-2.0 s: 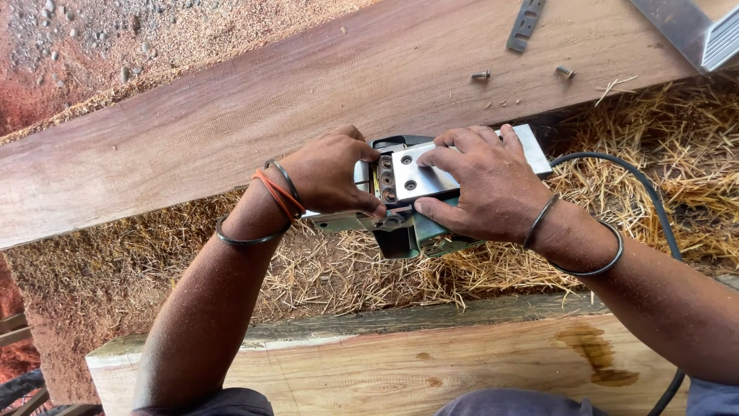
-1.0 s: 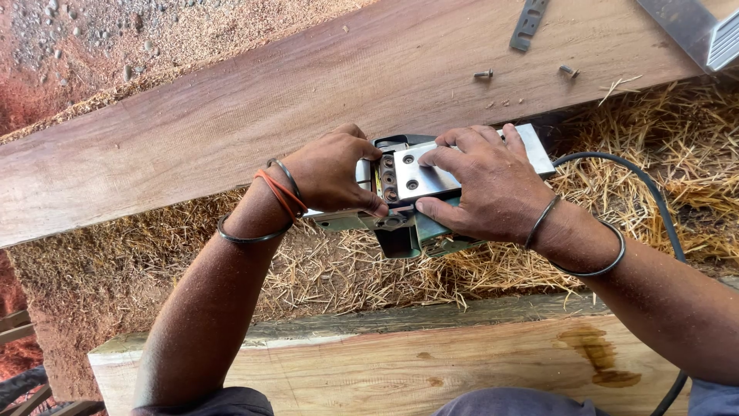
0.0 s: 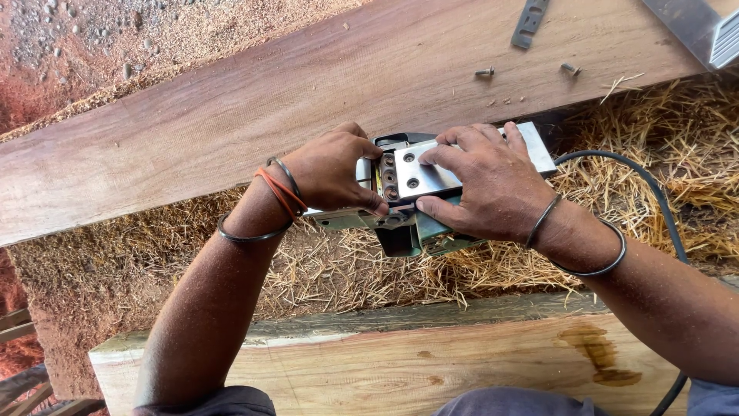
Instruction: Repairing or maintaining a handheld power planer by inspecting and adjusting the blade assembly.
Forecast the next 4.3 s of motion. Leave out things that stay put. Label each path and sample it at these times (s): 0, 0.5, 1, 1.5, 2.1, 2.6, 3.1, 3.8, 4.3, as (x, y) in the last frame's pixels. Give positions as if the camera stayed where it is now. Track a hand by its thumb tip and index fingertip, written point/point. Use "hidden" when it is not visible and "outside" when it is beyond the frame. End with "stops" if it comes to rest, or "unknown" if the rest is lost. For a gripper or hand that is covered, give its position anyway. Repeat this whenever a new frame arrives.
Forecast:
right hand: (421, 201)/(428, 164) (421, 202)/(428, 164) (422, 202)/(429, 164) (421, 202)/(428, 166) (397, 195)/(409, 190) (399, 197)/(405, 191) (402, 197)/(406, 190) (395, 194)/(403, 193) (394, 187)/(403, 185)

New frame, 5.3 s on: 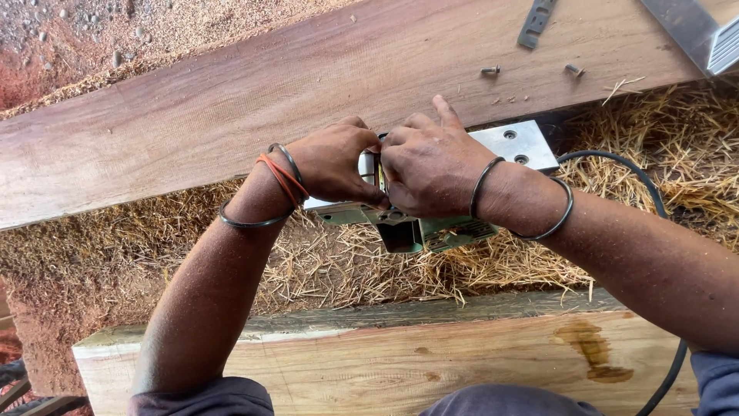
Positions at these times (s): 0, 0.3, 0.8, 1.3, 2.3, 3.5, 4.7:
right hand: (399, 183)/(404, 179) (397, 184)/(409, 182) (396, 183)/(408, 182) (401, 164)/(407, 162) (414, 166)/(418, 164) (396, 188)/(404, 188) (396, 180)/(404, 180)

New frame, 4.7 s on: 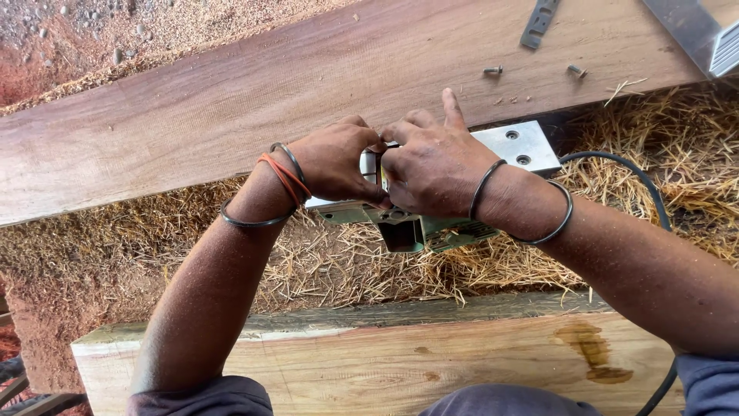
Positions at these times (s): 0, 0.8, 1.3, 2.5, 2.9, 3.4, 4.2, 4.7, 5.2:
right hand: (397, 179)/(405, 180) (398, 177)/(406, 177) (399, 177)/(407, 177) (400, 176)/(406, 176) (402, 165)/(405, 165) (401, 144)/(408, 149) (397, 155)/(402, 155) (395, 151)/(409, 159) (400, 150)/(409, 151)

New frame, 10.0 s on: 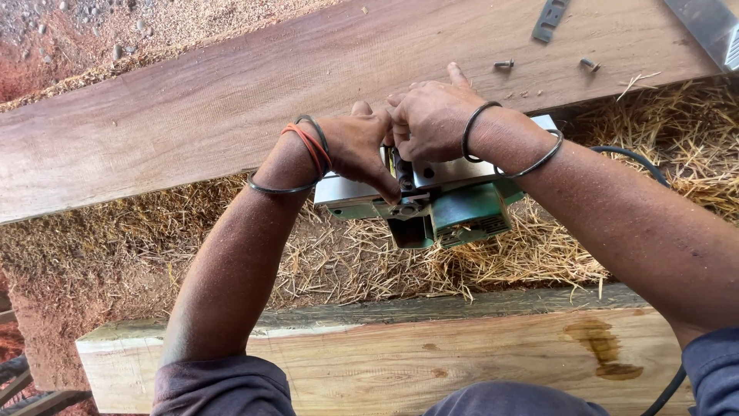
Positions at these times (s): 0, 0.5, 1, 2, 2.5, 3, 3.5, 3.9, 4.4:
left hand: (393, 202)/(383, 135) (394, 202)/(394, 133) (392, 200)/(393, 133) (388, 203)/(385, 140) (392, 204)/(385, 143) (415, 187)/(394, 142) (401, 185)/(393, 145) (392, 210)/(390, 167) (392, 219)/(393, 186)
right hand: (415, 149)/(414, 156) (415, 148)/(421, 157) (410, 150)/(420, 153) (399, 141)/(400, 136) (415, 129)/(416, 134) (431, 145)/(439, 133) (406, 148)/(415, 142) (405, 153)/(407, 141) (399, 153)/(399, 135)

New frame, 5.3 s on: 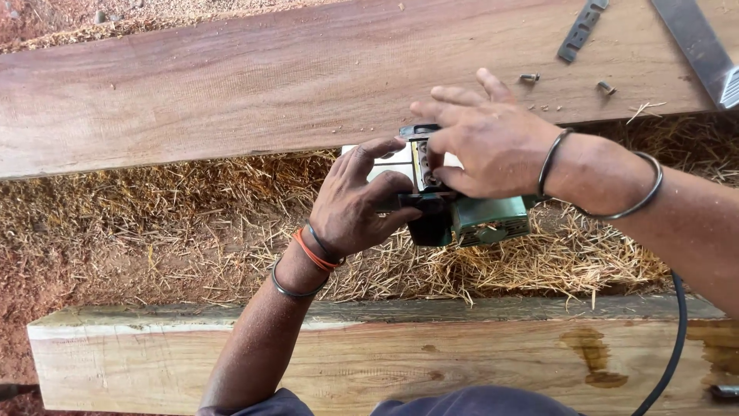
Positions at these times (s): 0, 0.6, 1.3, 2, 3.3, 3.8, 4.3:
green electric hand planer: (460, 185) (457, 186) (459, 187) (459, 186) (490, 185) (497, 177) (477, 178)
metal T-handle socket wrench: (727, 392) (727, 392) (727, 392) (727, 392) (727, 392) outside (693, 221)
left hand: (420, 214)/(407, 189) (418, 213)/(424, 188) (420, 213)/(424, 187) (422, 213)/(424, 188) (429, 218)/(432, 190) (436, 211)/(440, 185) (428, 211)/(428, 188)
right hand: (442, 173)/(442, 163) (441, 176)/(437, 163) (437, 178)/(442, 165) (437, 179)/(442, 166) outside outside (714, 220)/(704, 219)

